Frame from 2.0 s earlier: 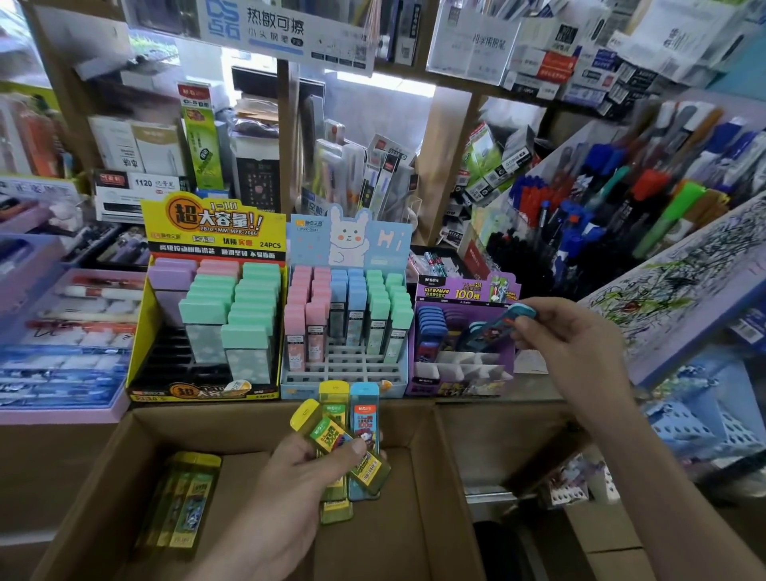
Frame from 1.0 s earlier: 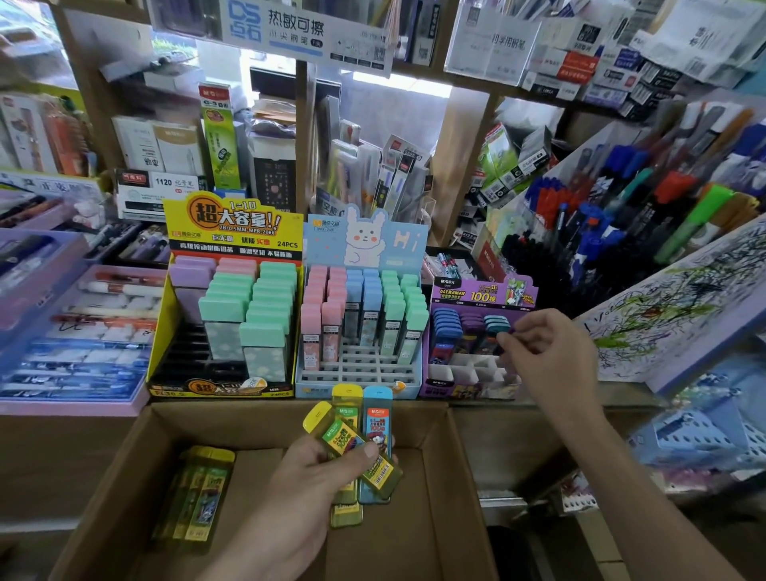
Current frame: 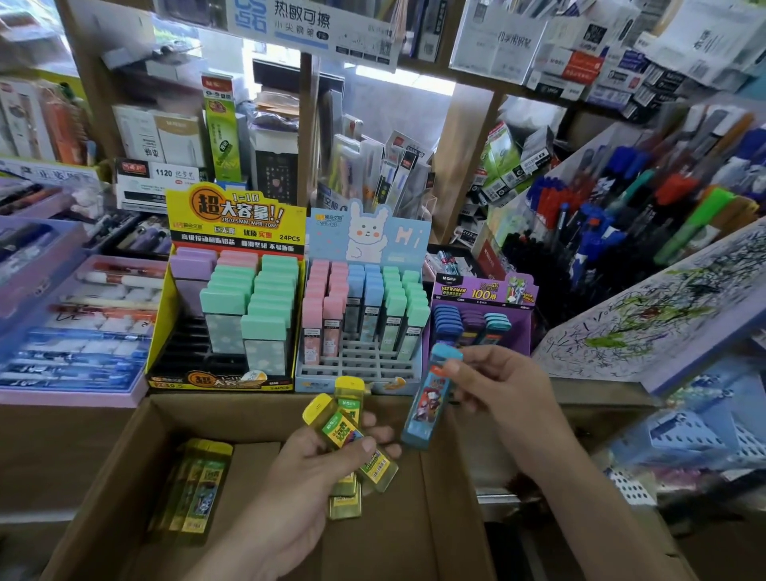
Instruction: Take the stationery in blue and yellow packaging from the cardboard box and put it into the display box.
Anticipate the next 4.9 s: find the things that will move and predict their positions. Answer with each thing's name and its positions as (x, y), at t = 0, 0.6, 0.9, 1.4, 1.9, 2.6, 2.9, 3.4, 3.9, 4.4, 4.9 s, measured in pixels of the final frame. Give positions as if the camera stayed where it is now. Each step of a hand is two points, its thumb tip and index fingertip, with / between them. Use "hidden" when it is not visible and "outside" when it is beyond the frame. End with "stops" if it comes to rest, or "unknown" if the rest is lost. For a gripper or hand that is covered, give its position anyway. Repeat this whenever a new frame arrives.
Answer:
blue pencil lead case: (431, 395) (511, 332) (510, 330) (494, 341) stops
yellow pencil lead case: (349, 441) (352, 446) (349, 445) (351, 447) (355, 441) (371, 442) (404, 409) (543, 330) (527, 313) (523, 314) (513, 325)
yellow pencil lead case: (348, 413) (352, 416) (350, 416) (352, 418) (354, 421) (348, 434) (346, 443) (352, 448) (355, 453) stops
left hand: (377, 451)/(378, 428) (378, 454)/(379, 429) (375, 452)/(377, 428) (376, 456)/(377, 430) (375, 447)/(375, 432) (382, 435)/(384, 432) (353, 410)/(375, 440) (362, 420)/(377, 443) (369, 429)/(383, 445) stops
right hand: (450, 369)/(450, 366) (534, 315)/(536, 313) (532, 317)/(534, 311) (508, 330)/(511, 325) (507, 336)/(518, 340) (387, 395)/(387, 391) (432, 373)/(431, 371) (567, 314)/(565, 308) (545, 311)/(541, 300) (540, 309)/(532, 297) (526, 320)/(529, 325)

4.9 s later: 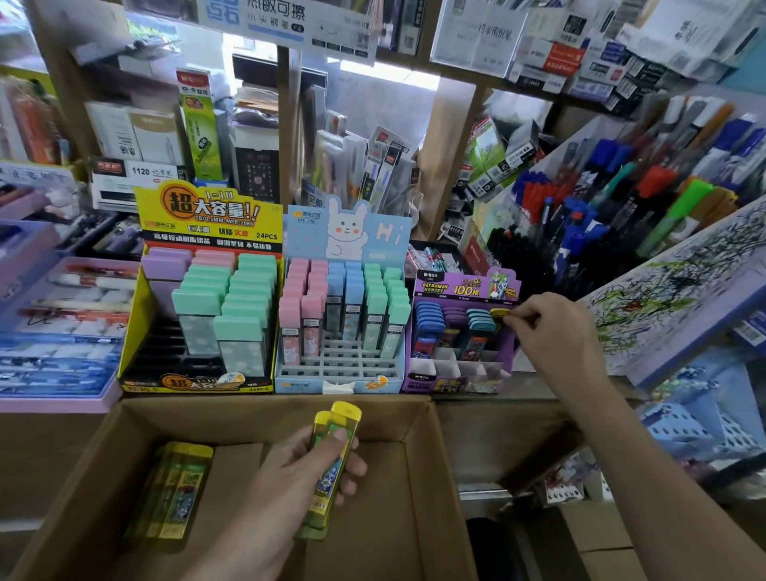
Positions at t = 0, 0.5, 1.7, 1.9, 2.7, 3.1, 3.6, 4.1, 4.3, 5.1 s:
yellow pencil lead case: (333, 458) (339, 457) (521, 335) (516, 316) (498, 324) (500, 329) (500, 329) hidden hidden hidden
yellow pencil lead case: (318, 478) (320, 474) (324, 475) (323, 476) (323, 477) (333, 469) (427, 370) (526, 309) (519, 307) (504, 330)
left hand: (346, 431)/(358, 445) (354, 434)/(360, 437) (340, 428)/(360, 437) (338, 432)/(358, 439) (343, 438)/(352, 436) (352, 436)/(364, 436) (458, 349)/(463, 347) (543, 293)/(539, 287) (536, 297)/(534, 290) (519, 316)/(519, 308)
right hand: (509, 316)/(513, 321) (453, 335)/(449, 343) (550, 317)/(539, 304) (541, 309)/(532, 296) (508, 321)/(508, 315) (528, 348)/(528, 351) (519, 387)/(521, 384) (526, 382)/(521, 385) stops

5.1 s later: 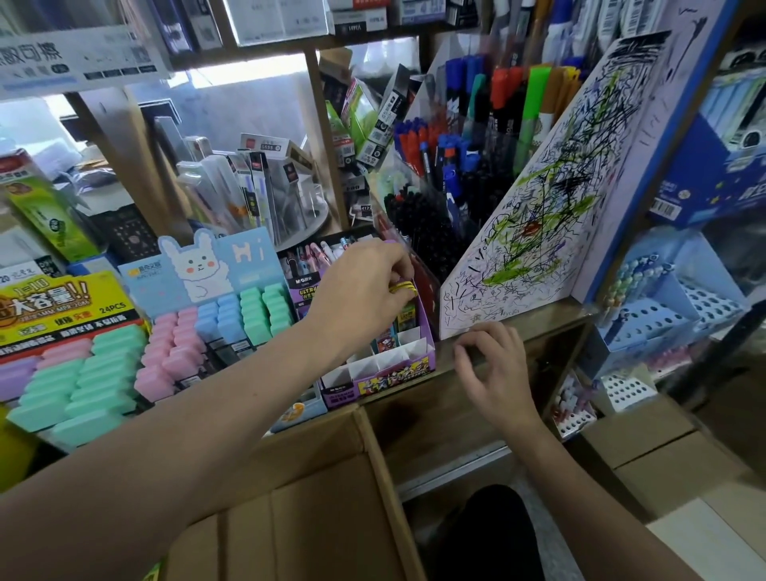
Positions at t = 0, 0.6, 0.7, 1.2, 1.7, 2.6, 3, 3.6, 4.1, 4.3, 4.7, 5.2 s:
yellow pencil lead case: hidden hidden hidden outside (142, 574) (242, 555) (266, 509) (323, 490) (398, 338) (402, 308) (401, 306) (401, 313)
yellow pencil lead case: hidden hidden hidden hidden hidden hidden (233, 526) (284, 498) (272, 498) stops
yellow pencil lead case: hidden hidden hidden hidden hidden hidden (231, 525) (275, 493) (263, 492) stops
yellow pencil lead case: hidden hidden hidden hidden hidden hidden (221, 528) (257, 494) (246, 493) stops
left hand: (411, 287)/(407, 279) (249, 398)/(247, 394) (193, 452)/(186, 449) outside/(96, 575) outside/(117, 580) outside/(224, 540) (249, 528)/(259, 497) (298, 491)/(301, 473) (287, 497)/(293, 473) (289, 500)/(297, 475) (289, 503)/(294, 478) (284, 510)/(295, 475)
right hand: (460, 349)/(460, 349) (451, 371)/(444, 365) (430, 387)/(420, 381) (206, 554)/(187, 556) outside/(213, 555) (233, 559)/(226, 538) (253, 511)/(243, 493) (316, 473)/(298, 434) (416, 314)/(405, 302) (422, 290)/(408, 280) (415, 288)/(401, 275) (414, 294)/(402, 282)

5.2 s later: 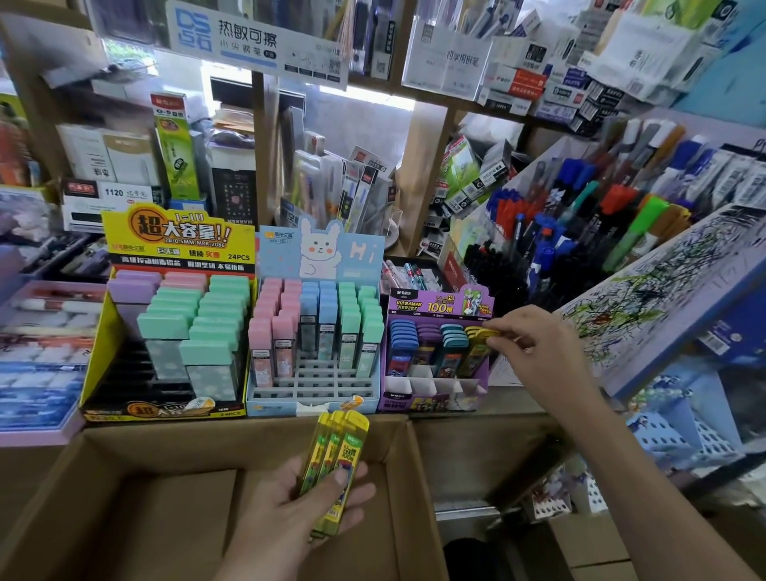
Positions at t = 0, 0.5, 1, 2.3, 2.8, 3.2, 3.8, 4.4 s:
yellow pencil lead case: (342, 473) (340, 475) (346, 468) (491, 349) (470, 359) stops
yellow pencil lead case: (328, 464) (327, 466) (330, 465) (322, 480) (320, 482) (326, 478) (340, 476) (460, 390)
yellow pencil lead case: (315, 460) (313, 462) (310, 465) (305, 468) (304, 470) (309, 469) (315, 471) (312, 479)
left hand: (351, 485)/(353, 459) (352, 484)/(353, 463) (355, 486)/(359, 467) (335, 468)/(342, 464) (333, 469)/(342, 467) (336, 476)/(344, 465) (350, 484)/(354, 463) (332, 470)/(347, 464)
right hand: (491, 339)/(484, 325) (486, 350)/(487, 338) (400, 389)/(400, 374) (510, 338)/(509, 327) (482, 356)/(478, 339) (480, 352)/(479, 340) (365, 435)/(361, 418) (480, 382)/(485, 369)

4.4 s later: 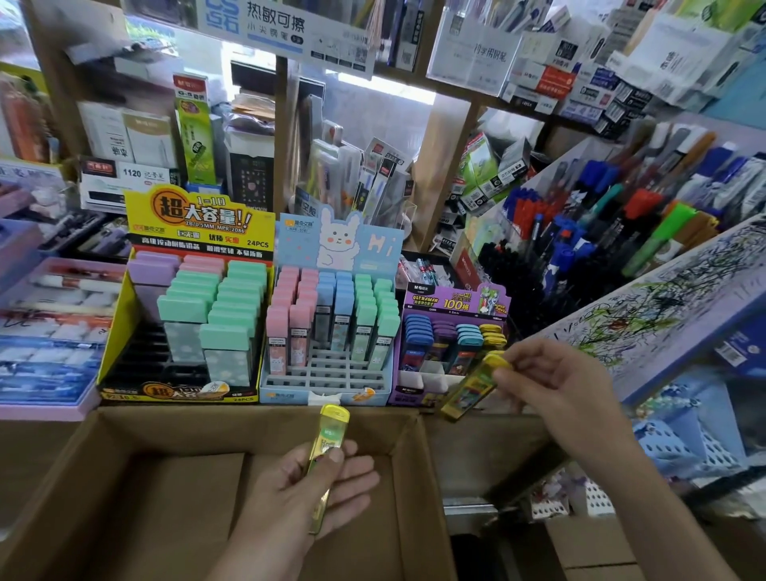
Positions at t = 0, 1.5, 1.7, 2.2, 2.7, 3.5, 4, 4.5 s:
yellow pencil lead case: (474, 387) (489, 359) (489, 359) (489, 359) hidden hidden hidden hidden
yellow pencil lead case: (324, 467) (330, 470) (342, 467) (424, 398) (503, 355) (495, 371) stops
left hand: (345, 459)/(358, 455) (350, 460)/(365, 460) (360, 458)/(376, 455) (434, 388)/(450, 387) (499, 353)/(488, 359) (494, 366)/(482, 357) (502, 370)/(485, 356) (490, 372)/(479, 350)
right hand: (495, 381)/(501, 368) (517, 380)/(512, 377) (510, 405)/(510, 404) stops

